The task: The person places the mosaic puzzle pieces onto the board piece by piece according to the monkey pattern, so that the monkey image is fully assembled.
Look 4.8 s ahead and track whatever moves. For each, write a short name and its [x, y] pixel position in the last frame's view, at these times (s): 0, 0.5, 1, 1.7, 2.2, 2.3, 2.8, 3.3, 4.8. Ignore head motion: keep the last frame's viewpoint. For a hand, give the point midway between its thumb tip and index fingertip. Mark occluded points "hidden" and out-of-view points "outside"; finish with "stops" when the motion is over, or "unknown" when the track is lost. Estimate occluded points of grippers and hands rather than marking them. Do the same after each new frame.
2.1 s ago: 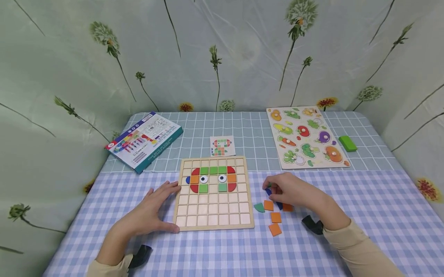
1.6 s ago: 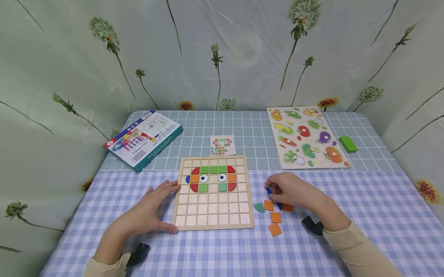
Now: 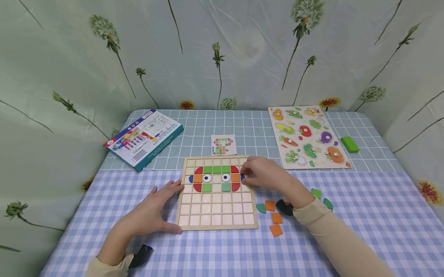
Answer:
orange square tile: [270, 205] [270, 205] [270, 205] [270, 205] [270, 203] [270, 202] [267, 198] [238, 195] [218, 196]
right hand: [240, 180] [241, 179] [243, 178] [268, 205] [268, 207] [269, 206] [266, 202] [236, 199] [216, 200]

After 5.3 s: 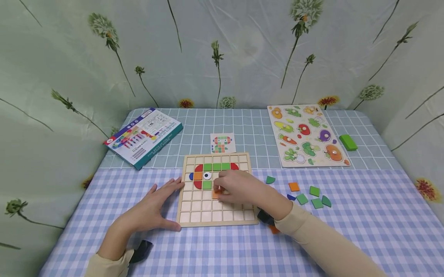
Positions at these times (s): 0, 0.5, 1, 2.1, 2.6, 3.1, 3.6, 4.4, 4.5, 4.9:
orange square tile: [294, 187] [294, 186] [294, 186] [292, 185] [278, 180] [250, 181] [225, 186] [208, 194] stops
right hand: [216, 197] [252, 189] [285, 189] [289, 190] [275, 184] [248, 185] [222, 189] [204, 198] stops

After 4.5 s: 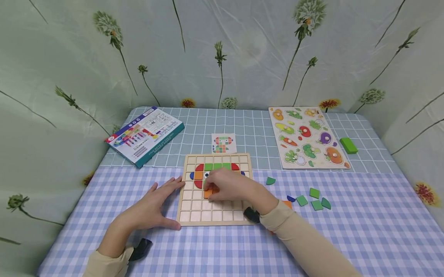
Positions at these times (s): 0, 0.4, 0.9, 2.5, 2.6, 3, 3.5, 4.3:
orange square tile: [275, 228] [275, 228] [275, 228] [275, 228] [275, 228] [275, 228] [274, 226] [266, 217]
right hand: [204, 197] [204, 199] [204, 200] [273, 222] [272, 226] [273, 233] [273, 231] [265, 221]

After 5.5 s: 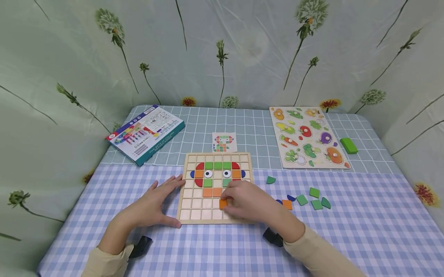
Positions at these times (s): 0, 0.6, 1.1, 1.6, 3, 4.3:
right hand: [221, 207] [215, 206] [215, 208] [217, 208] [273, 215] [272, 219]

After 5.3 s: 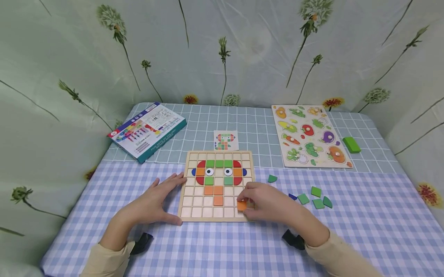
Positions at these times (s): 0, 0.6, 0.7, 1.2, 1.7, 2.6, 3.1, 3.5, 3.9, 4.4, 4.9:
orange square tile: [242, 205] [224, 209] [222, 209] [219, 211] stops
green square tile: [303, 199] [303, 199] [303, 199] [303, 199] [303, 199] [303, 199] [303, 199] [303, 199] [304, 199] [300, 195] [281, 188]
right hand: [240, 209] [221, 212] [220, 213] [217, 214] [215, 217] [256, 206] [291, 203] [302, 203] [302, 204] [298, 200] [278, 193]

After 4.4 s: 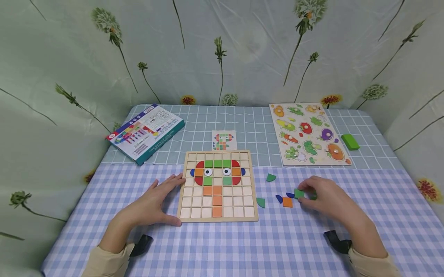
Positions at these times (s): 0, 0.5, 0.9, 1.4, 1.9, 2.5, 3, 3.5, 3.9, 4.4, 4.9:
green square tile: [299, 193] [279, 187] [258, 185] [237, 188] [213, 196] [207, 200] stops
right hand: [297, 199] [276, 192] [258, 189] [235, 192] [211, 200] [204, 203] [203, 206] [204, 206] [207, 203] [240, 196] [215, 201]

